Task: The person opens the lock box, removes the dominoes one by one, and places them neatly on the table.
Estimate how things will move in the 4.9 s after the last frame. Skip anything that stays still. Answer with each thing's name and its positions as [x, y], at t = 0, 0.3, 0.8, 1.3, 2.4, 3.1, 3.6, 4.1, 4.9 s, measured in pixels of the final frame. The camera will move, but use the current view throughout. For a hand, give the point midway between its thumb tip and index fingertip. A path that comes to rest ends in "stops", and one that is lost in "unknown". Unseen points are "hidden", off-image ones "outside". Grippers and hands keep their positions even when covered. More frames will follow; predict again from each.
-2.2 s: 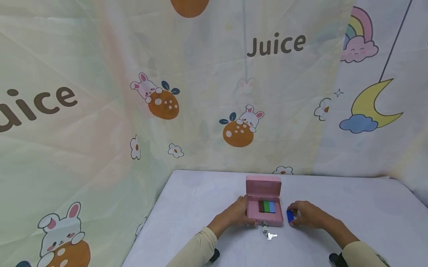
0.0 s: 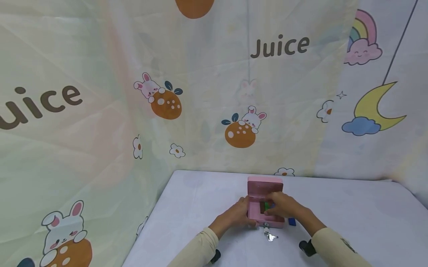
brown domino: [262, 208] [262, 208] [262, 207] [263, 207] [261, 207] [256, 207] [254, 208] stops
right hand: [266, 211] [264, 213] [264, 212] [264, 212] [262, 211] [254, 213] [251, 211] stops

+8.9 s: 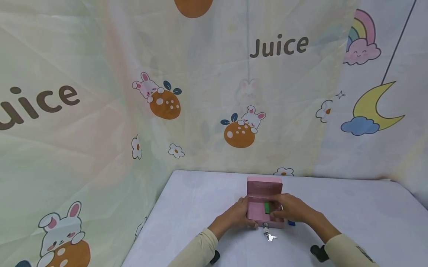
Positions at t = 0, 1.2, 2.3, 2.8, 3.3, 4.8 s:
brown domino: [272, 207] [290, 209] [299, 214] [299, 217] stops
right hand: [271, 212] [290, 214] [299, 219] [300, 222] stops

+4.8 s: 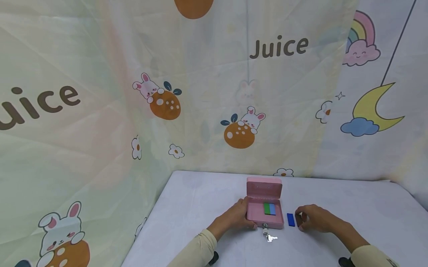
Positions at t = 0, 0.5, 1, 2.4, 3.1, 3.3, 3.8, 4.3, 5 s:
light blue domino: [272, 209] [272, 209] [272, 209] [272, 209] [271, 209] [270, 209] [266, 209] [261, 210] [255, 210]
green domino: [267, 208] [267, 208] [267, 208] [267, 208] [265, 209] [264, 210] [261, 210] [256, 211] [250, 212]
right hand: [299, 224] [300, 224] [297, 219] [273, 212] [271, 212] [270, 212] [266, 214] [260, 215] [255, 214]

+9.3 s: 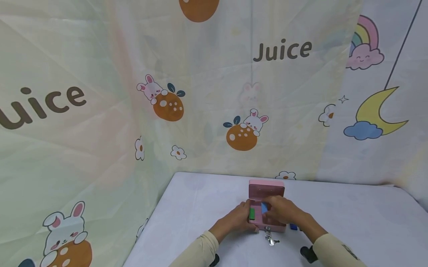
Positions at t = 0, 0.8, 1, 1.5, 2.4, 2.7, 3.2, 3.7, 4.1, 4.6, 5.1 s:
light blue domino: [264, 208] [271, 208] [271, 208] [274, 209] [281, 210] [283, 210] [289, 211] [293, 212] [298, 213] [304, 215] [306, 218]
right hand: [264, 212] [271, 212] [272, 212] [274, 212] [281, 213] [284, 214] [290, 215] [293, 215] [299, 218] [303, 219] [307, 223]

